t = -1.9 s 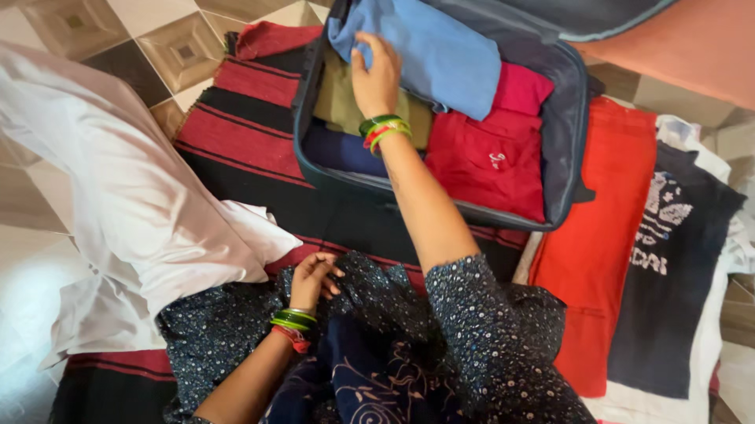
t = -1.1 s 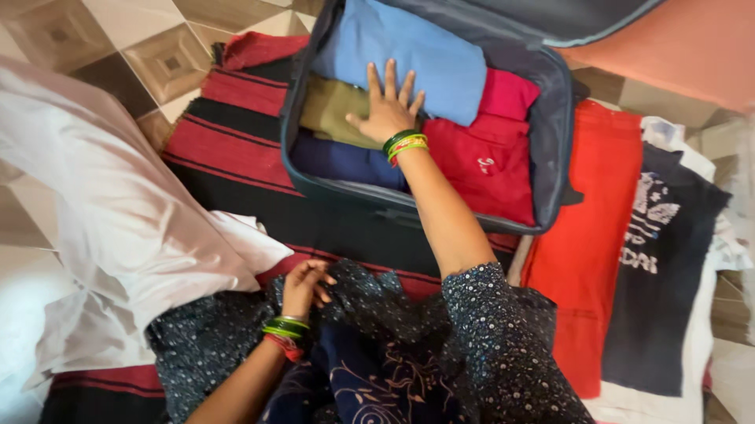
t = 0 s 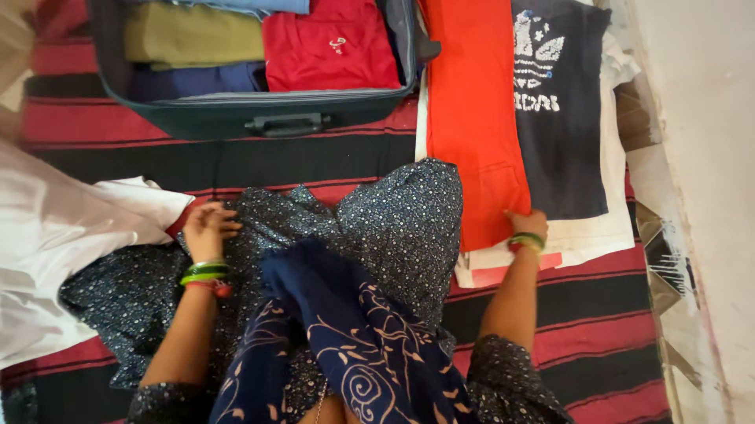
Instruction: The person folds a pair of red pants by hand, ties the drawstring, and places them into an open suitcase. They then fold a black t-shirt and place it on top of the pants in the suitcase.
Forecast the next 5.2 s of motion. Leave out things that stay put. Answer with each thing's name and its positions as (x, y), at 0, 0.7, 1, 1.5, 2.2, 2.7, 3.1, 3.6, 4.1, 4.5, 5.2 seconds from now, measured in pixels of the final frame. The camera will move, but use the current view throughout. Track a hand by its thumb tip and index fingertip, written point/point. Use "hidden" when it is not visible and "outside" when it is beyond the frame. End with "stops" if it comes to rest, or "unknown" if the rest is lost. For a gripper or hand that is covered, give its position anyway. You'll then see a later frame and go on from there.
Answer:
red pants with white drawstring: (474, 100) (400, 136) (371, 167) (323, 203) (292, 243) (264, 253) (238, 259) (226, 264) (222, 264) (218, 267) (217, 268)
left hand: (218, 209)/(218, 206) (304, 240)/(320, 215) (280, 247)/(272, 224) (207, 273)/(192, 230) (100, 293)/(85, 259) (86, 301)/(51, 274) (333, 250)/(342, 220) (357, 230)/(357, 200) (336, 230)/(340, 229) (327, 236)/(325, 227) (334, 237)/(335, 233)
right hand: (504, 210)/(530, 208) (349, 235)/(344, 230) (365, 204)/(321, 203) (487, 108)/(480, 91) (493, 209)/(489, 195) (462, 282)/(458, 286) (434, 232)/(436, 220) (363, 279)/(368, 259) (362, 240)/(354, 208) (352, 237)/(338, 207) (361, 227)/(346, 201)

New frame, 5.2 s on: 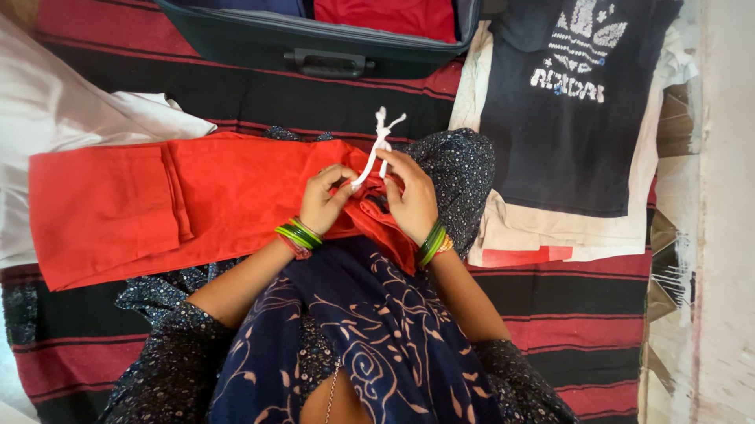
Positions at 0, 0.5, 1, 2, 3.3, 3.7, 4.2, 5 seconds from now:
left hand: (354, 185)/(357, 181) (354, 187)/(360, 183) (353, 186)/(358, 181) (362, 200)/(366, 189) (351, 195)/(361, 172) (348, 194)/(352, 180) (353, 182)/(359, 192) (360, 200)/(365, 191)
right hand: (388, 180)/(378, 149) (399, 180)/(394, 135) (394, 179)/(390, 150) (369, 200)/(364, 179) (360, 214)/(351, 210) (358, 212)/(353, 206) (371, 196)/(360, 195) (377, 181)/(378, 165)

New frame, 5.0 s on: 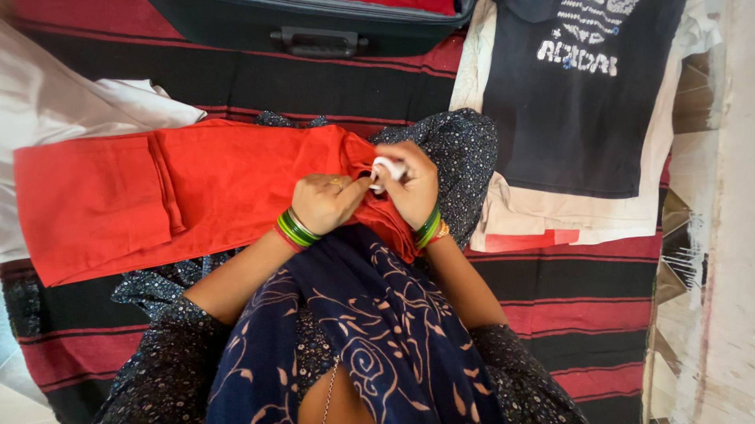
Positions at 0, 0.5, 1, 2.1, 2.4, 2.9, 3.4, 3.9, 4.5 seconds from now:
left hand: (361, 189)/(366, 181) (357, 175)/(365, 176) (349, 168)/(352, 165) (357, 188)/(366, 177) (365, 190)/(376, 177) (361, 192)/(378, 192) (362, 183)/(366, 165) (357, 171)/(374, 144) (359, 160)/(365, 149)
right hand: (378, 170)/(379, 153) (363, 182)/(371, 172) (385, 184)/(394, 189) (391, 163)/(404, 172) (390, 161)/(400, 157) (382, 165)/(381, 157) (374, 181)/(363, 154) (390, 173)/(399, 143) (388, 175)/(385, 154)

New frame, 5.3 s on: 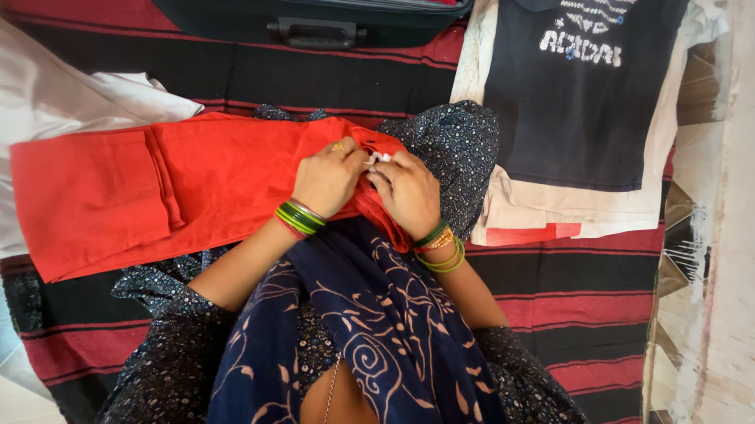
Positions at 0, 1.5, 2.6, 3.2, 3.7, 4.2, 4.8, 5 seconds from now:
red pants with white drawstring: (224, 181) (209, 186) (211, 189) (214, 192) stops
left hand: (363, 164)/(361, 161) (375, 177)/(377, 161) (374, 172)/(374, 169) (371, 174)/(376, 164) (350, 163)/(344, 160) (365, 169)/(366, 170) (373, 184)/(375, 176) (367, 186)/(371, 179)
right hand: (373, 175)/(377, 170) (376, 172)/(380, 169) (385, 167)/(398, 150) (390, 180)/(392, 181) (409, 167)/(417, 176) (415, 167)/(420, 164) (399, 177)/(391, 157) (390, 179)/(389, 168)

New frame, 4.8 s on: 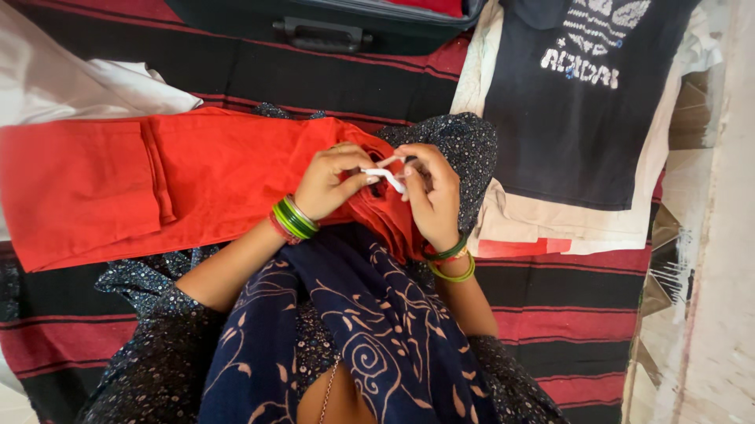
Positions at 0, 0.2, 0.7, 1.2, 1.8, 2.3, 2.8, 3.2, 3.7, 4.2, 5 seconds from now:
left hand: (374, 180)/(376, 171) (369, 181)/(373, 174) (361, 177)/(363, 168) (363, 183)/(369, 173) (365, 183)/(365, 181) (357, 183)/(363, 177) (358, 184)/(357, 179) (356, 176)/(357, 171) (334, 162)/(336, 177) (349, 163)/(344, 157) (377, 187)/(385, 165)
right hand: (402, 173)/(395, 153) (392, 175)/(392, 164) (380, 182)/(376, 173) (383, 178)/(373, 164) (382, 179)/(385, 176) (407, 164)/(403, 157) (407, 168)/(412, 160) (413, 163)/(414, 159) (417, 158)/(418, 155) (427, 158)/(428, 154) (410, 184)/(413, 173)

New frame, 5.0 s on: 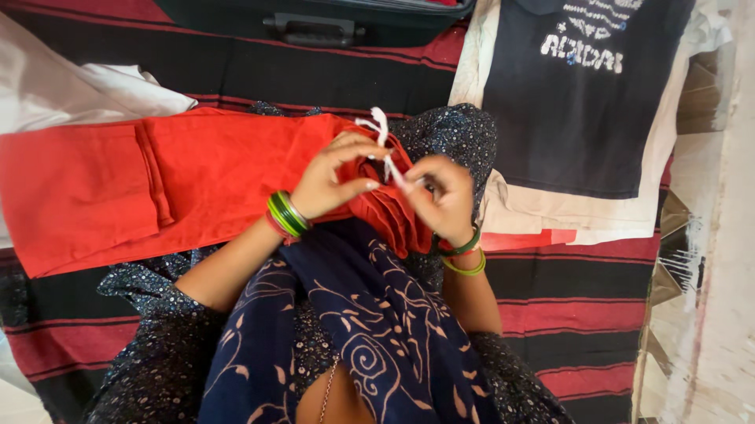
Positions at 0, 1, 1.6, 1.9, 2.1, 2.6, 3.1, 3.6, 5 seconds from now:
left hand: (374, 185)/(382, 163) (362, 175)/(360, 171) (361, 185)/(357, 182) (363, 180)/(355, 178) (359, 177)/(350, 176) (350, 168)/(344, 168) (357, 157)/(369, 153) (370, 166)/(370, 155) (359, 161)/(361, 158)
right hand: (408, 181)/(411, 171) (388, 174)/(383, 160) (372, 179)/(360, 157) (390, 164)/(382, 159) (422, 148)/(420, 144) (414, 160)/(410, 159) (404, 158)/(403, 156) (374, 181)/(377, 158) (394, 163)/(396, 160)

